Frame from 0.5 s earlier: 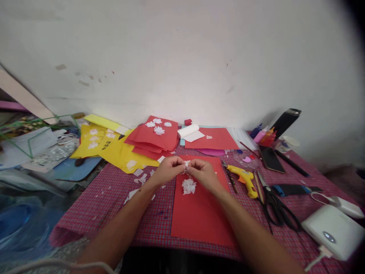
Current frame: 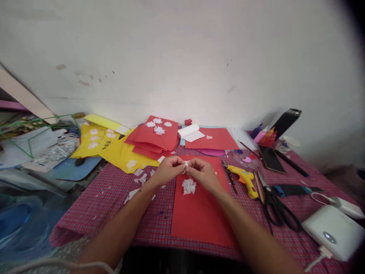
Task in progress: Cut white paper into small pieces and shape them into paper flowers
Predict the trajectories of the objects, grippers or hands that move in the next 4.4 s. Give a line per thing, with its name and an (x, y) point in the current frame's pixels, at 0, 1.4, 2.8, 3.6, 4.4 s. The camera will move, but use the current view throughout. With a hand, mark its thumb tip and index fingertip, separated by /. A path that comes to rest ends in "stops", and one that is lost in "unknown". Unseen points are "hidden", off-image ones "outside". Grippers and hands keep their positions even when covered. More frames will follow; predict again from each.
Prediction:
left hand: (186, 166)/(185, 168) (179, 159)/(177, 160) (183, 161)/(182, 163) (186, 163)/(185, 160) (187, 166)/(188, 166)
right hand: (187, 168)/(190, 170) (197, 162)/(197, 165) (191, 165)/(190, 167) stops

